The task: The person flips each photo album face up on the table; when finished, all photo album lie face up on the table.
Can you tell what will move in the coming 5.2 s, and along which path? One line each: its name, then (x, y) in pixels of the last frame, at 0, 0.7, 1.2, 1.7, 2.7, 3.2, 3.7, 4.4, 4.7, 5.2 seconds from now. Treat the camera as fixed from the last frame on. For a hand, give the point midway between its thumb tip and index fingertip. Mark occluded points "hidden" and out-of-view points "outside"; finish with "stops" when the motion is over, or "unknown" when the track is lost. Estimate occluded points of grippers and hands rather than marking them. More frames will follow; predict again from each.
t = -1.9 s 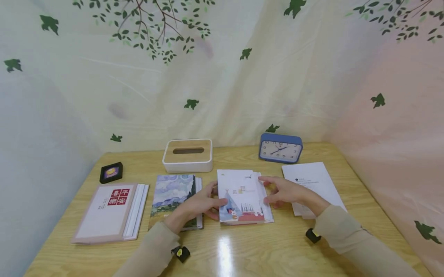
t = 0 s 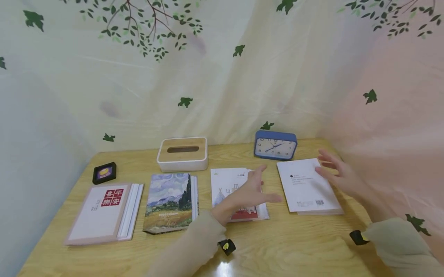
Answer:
white photo album with small black text: (308, 185) (308, 185) (309, 185) (309, 184) (311, 180) (311, 178) (314, 177) (312, 177) stops
left hand: (276, 179) (292, 190) (290, 193) (290, 193) (292, 192) (295, 190) (302, 186) (304, 184) (305, 182) (305, 177)
right hand: (318, 159) (327, 175) (328, 176) (329, 176) (327, 168) (325, 165) (326, 163) (324, 161) (323, 161) (319, 163)

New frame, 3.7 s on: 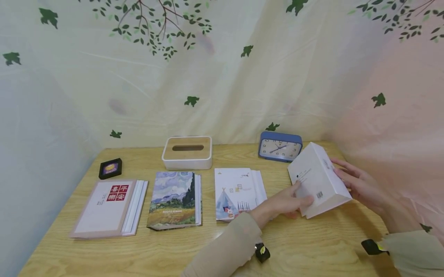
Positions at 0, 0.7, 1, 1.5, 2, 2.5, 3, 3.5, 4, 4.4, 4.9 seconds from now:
white photo album with small black text: (319, 180) (318, 179) (317, 179) (315, 179) (313, 180) (308, 180) (304, 183) (307, 184) (310, 186) stops
left hand: (307, 189) (309, 187) (310, 184) (310, 180) (311, 181) (311, 184) (305, 185) (297, 186) stops

